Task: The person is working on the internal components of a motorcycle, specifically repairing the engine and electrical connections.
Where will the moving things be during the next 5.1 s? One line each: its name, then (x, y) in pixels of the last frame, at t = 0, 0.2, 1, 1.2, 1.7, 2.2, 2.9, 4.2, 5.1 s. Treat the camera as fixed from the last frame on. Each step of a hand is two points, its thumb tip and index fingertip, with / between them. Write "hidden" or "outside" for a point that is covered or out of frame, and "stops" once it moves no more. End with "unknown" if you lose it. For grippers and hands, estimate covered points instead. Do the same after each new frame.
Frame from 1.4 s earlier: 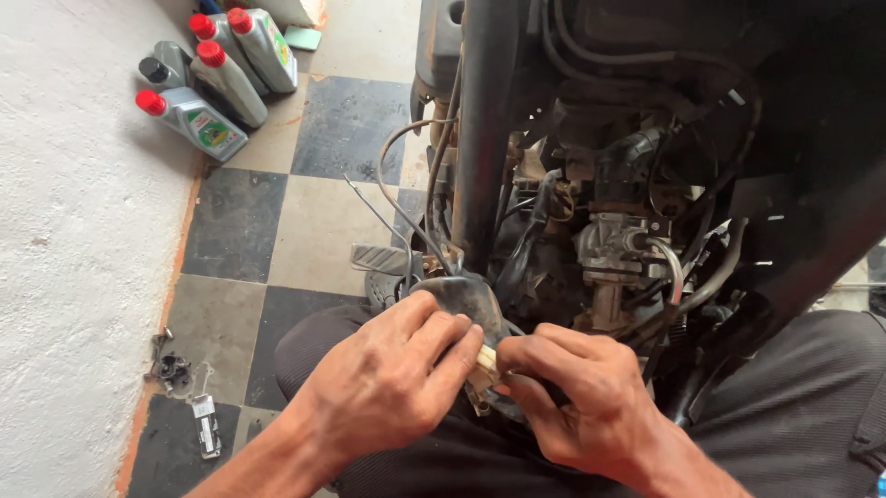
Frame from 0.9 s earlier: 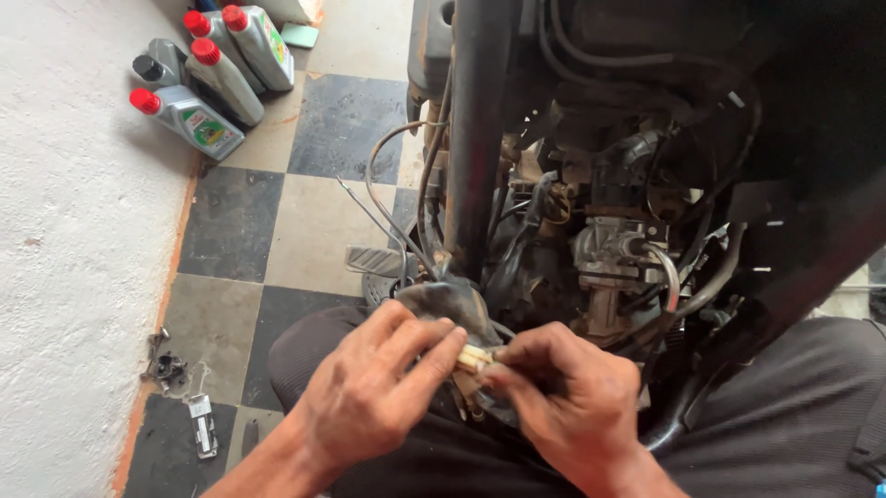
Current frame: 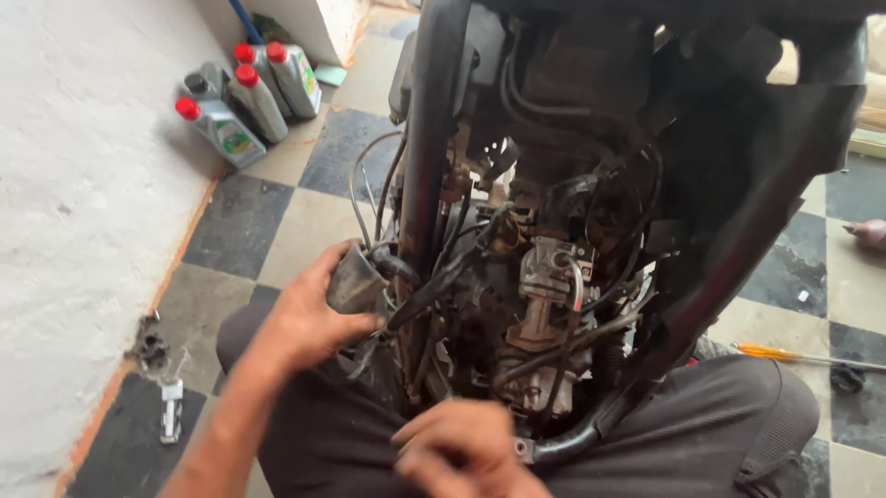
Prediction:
rubber boot with wire connectors: (354, 284) (363, 294) (336, 286) stops
black sleeved wiring harness cable: (440, 284) (440, 284) (448, 328) (463, 288) (451, 295) (408, 332) (481, 236) (454, 298) (450, 312)
left hand: (386, 327)/(349, 247) (400, 312)/(341, 252) (436, 386)/(443, 357) (427, 346)/(427, 297) (447, 328)/(432, 299) (469, 283)/(458, 245) (468, 269)/(459, 274) (455, 368)/(444, 317) (418, 432)/(396, 402)
right hand: (409, 451)/(414, 446) (479, 334)/(487, 300) (458, 310)/(466, 286) (449, 296)/(484, 259) (448, 275)/(453, 255) (487, 284)/(483, 249) (472, 263)/(496, 211) (466, 278)/(469, 225) (455, 267)/(471, 220)

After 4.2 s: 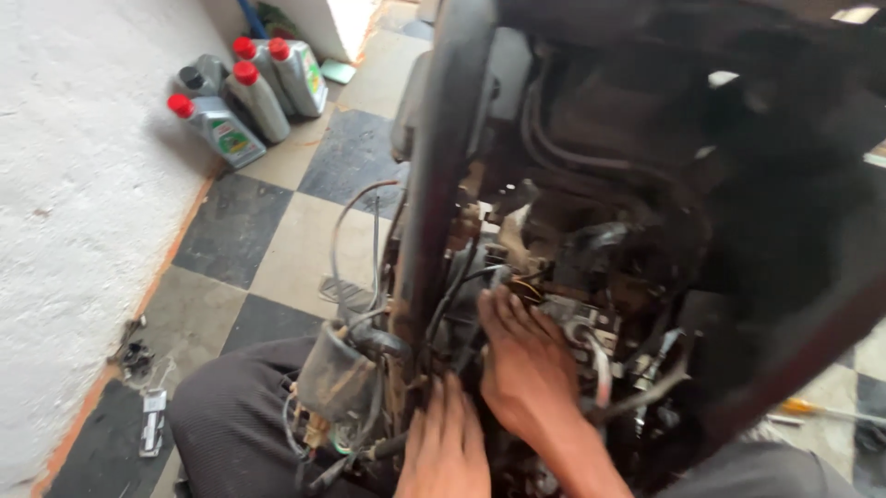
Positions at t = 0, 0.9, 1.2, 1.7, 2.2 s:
rubber boot with wire connectors: (336, 376) (336, 376) (335, 362) (332, 365) (350, 342)
black sleeved wiring harness cable: (468, 362) (449, 383) (442, 388) (452, 396) (466, 373)
left hand: (467, 450)/(457, 391) outside/(399, 494) (370, 444)/(335, 413) (370, 420)/(352, 414) (384, 404)/(357, 408)
right hand: (484, 353)/(490, 291) (472, 338)/(492, 284) (468, 336)/(487, 285) (481, 327)/(493, 286) (485, 310)/(493, 274)

